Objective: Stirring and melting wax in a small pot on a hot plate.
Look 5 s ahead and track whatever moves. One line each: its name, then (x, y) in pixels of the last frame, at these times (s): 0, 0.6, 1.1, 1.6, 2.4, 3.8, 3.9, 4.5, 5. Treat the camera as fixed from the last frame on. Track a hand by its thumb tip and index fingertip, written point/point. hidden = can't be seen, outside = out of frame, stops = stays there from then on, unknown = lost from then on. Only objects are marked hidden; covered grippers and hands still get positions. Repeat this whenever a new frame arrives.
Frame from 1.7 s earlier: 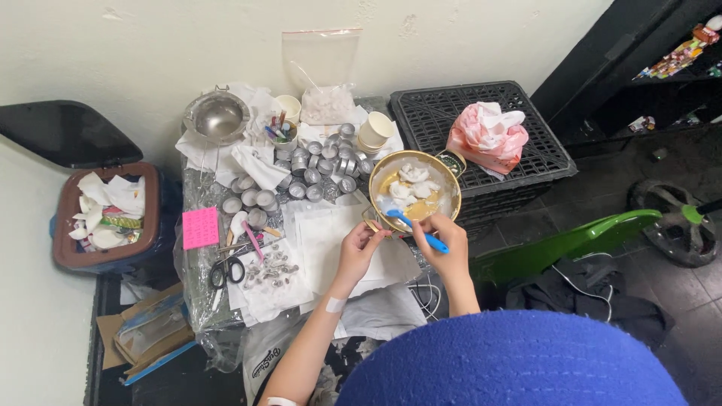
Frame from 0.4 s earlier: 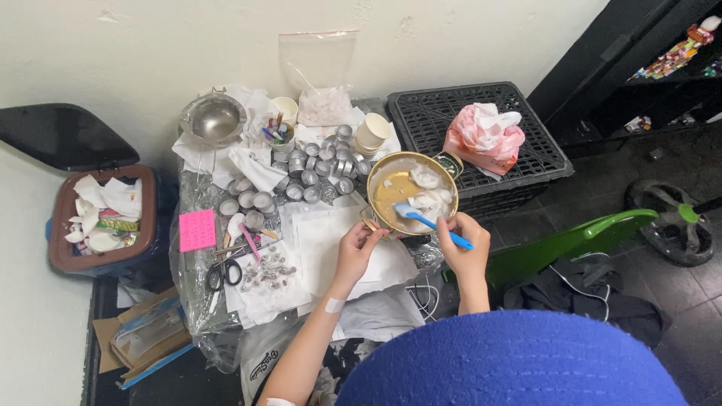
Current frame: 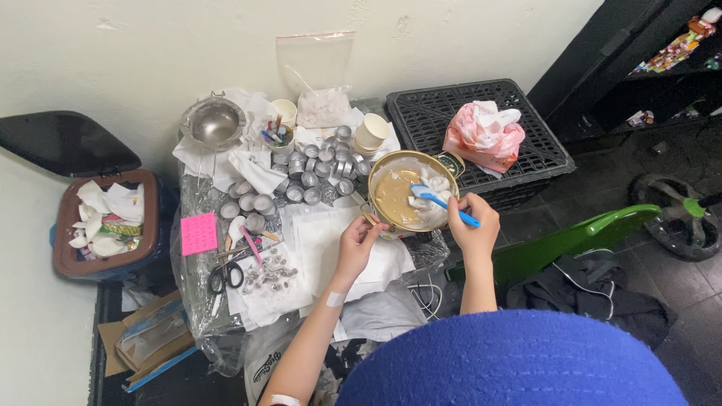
blue silicone spatula: (444, 205) (451, 206) (424, 210) (422, 218) (422, 213) (438, 219) (427, 226) (422, 217) (455, 202)
left hand: (379, 227)/(379, 223) (374, 218)/(375, 213) (373, 216)/(375, 212) (376, 220)/(378, 216) (368, 252)/(338, 253) (343, 283)/(346, 278) (352, 282)/(342, 285) (393, 211)/(388, 217) (369, 217)/(358, 196)
right hand: (450, 197)/(459, 210) (457, 198)/(468, 209) (425, 206)/(435, 215) (426, 213)/(437, 224) (427, 210)/(436, 220) (440, 214)/(450, 225) (434, 216)/(444, 227) (423, 215)/(432, 220) (468, 193)/(467, 204)

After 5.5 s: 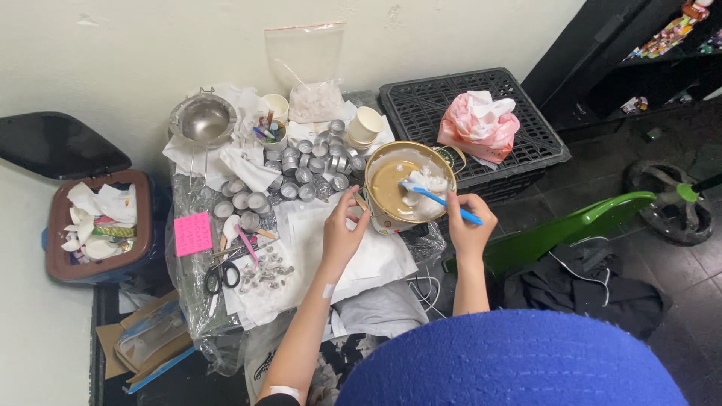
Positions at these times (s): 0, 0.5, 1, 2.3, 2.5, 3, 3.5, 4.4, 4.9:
blue silicone spatula: (443, 203) (447, 198) (440, 174) (431, 183) (438, 169) (449, 133) (450, 140) (453, 147) (443, 143)
small gold two-handled pot: (410, 183) (408, 175) (399, 152) (402, 165) stops
left hand: (370, 214)/(356, 187) (373, 212)/(366, 199) (367, 193)/(362, 186) (362, 200)/(369, 202) (364, 200)/(369, 192) (370, 207)/(368, 205) (374, 211)/(373, 209) (368, 203)/(369, 202) (369, 210)/(367, 209)
right hand: (447, 193)/(451, 203) (455, 189)/(457, 198) (449, 166)/(449, 174) (450, 167)/(446, 179) (455, 165)/(455, 167) (444, 134)/(448, 129) (445, 130)/(451, 131) (456, 149)/(460, 140) (436, 129)/(445, 127)

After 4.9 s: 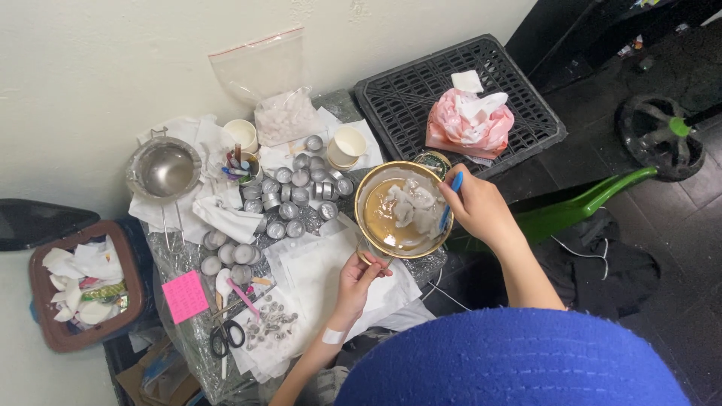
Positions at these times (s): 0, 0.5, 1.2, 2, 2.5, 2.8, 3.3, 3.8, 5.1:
blue silicone spatula: (450, 201) (473, 218) (433, 236) (452, 230) (452, 240) (451, 226) (462, 233) (467, 246) (446, 234)
left hand: (377, 264)/(375, 262) (376, 264)/(375, 263) (375, 264)/(375, 261) (368, 260)/(369, 258) (369, 260)/(370, 258) (367, 259)/(370, 255) (363, 262)/(373, 255) (364, 264)/(373, 254) (362, 259)/(370, 254)
right hand: (440, 186)/(449, 181) (493, 203)/(489, 207) (440, 236)/(449, 236) (465, 222)/(463, 228) (468, 229)/(464, 233) (467, 224)/(466, 225) (480, 227)/(479, 229) (483, 237)/(480, 241) (461, 234)/(462, 233)

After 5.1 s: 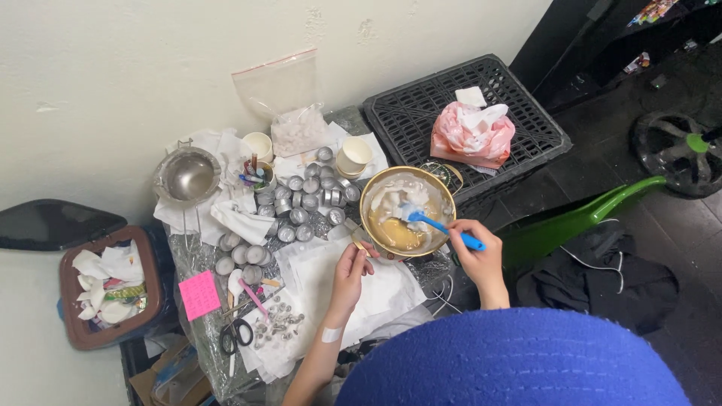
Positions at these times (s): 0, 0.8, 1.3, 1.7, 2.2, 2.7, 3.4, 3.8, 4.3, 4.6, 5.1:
blue silicone spatula: (442, 228) (464, 226) (456, 226) (439, 220) (444, 216) (460, 213) (448, 181) (449, 176) (441, 169) (421, 168) (395, 177)
left hand: (363, 252)/(371, 247) (358, 243)/(367, 242) (378, 254)/(384, 251) (363, 247)/(375, 249) (351, 238)/(365, 237) (355, 231)/(354, 220) (354, 226)/(356, 220) (354, 225)/(351, 214) (354, 226)/(351, 215) stops
right hand: (456, 228)/(457, 227) (479, 218)/(475, 222) (467, 221)/(465, 222) (448, 225)/(453, 224) (452, 224)/(456, 222) (472, 204)/(477, 209) (453, 167)/(461, 167) (447, 177)/(464, 165) (440, 164)/(450, 162) (419, 164)/(428, 162) (394, 182)/(396, 176)

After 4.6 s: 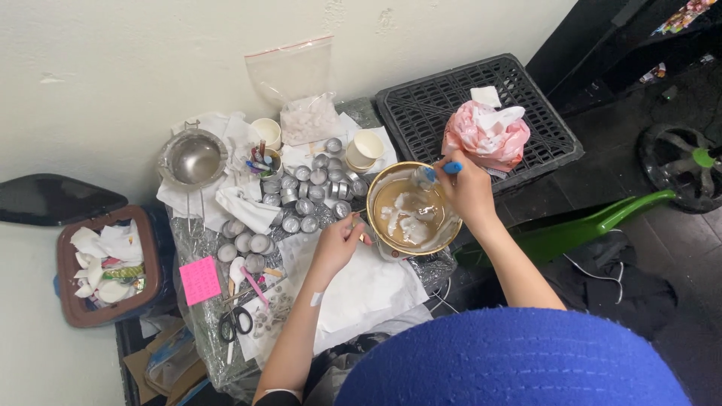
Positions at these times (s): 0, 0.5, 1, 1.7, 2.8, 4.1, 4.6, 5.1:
blue silicone spatula: (439, 171) (412, 179) (418, 191) (465, 187) (454, 184) (459, 199) (451, 217) (439, 222)
left hand: (362, 226)/(362, 217) (361, 224)/(360, 218) (362, 221)/(366, 212) (363, 220)/(365, 212) (359, 215)/(364, 225) (356, 219)/(367, 236) stops
right hand: (437, 167)/(447, 165) (410, 183)/(413, 177) (421, 192)/(428, 188) (466, 186)/(471, 181) (449, 185)/(458, 180) (451, 185)/(458, 180) (447, 197)/(454, 201) (448, 208)/(455, 213)

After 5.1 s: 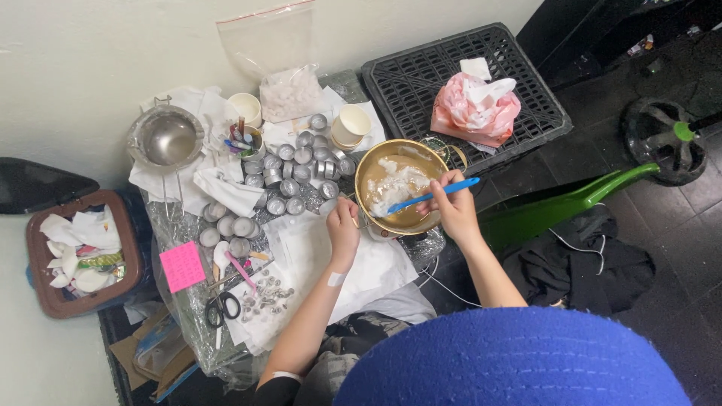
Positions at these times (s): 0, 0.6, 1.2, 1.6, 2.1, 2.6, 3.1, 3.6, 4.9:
blue silicone spatula: (426, 197) (444, 181) (461, 173) (447, 175) (446, 183) (441, 202) (423, 206) (400, 205) (430, 205)
left hand: (341, 198)/(354, 217) (351, 206)/(341, 191) (349, 202)/(353, 200) stops
right hand: (436, 182)/(443, 187) (443, 185)/(443, 177) (465, 168)/(466, 168) (439, 170)/(444, 166) (438, 169)/(443, 172) (431, 188)/(439, 195) (428, 184)/(425, 197) (406, 198)/(398, 205) (434, 200)/(427, 201)

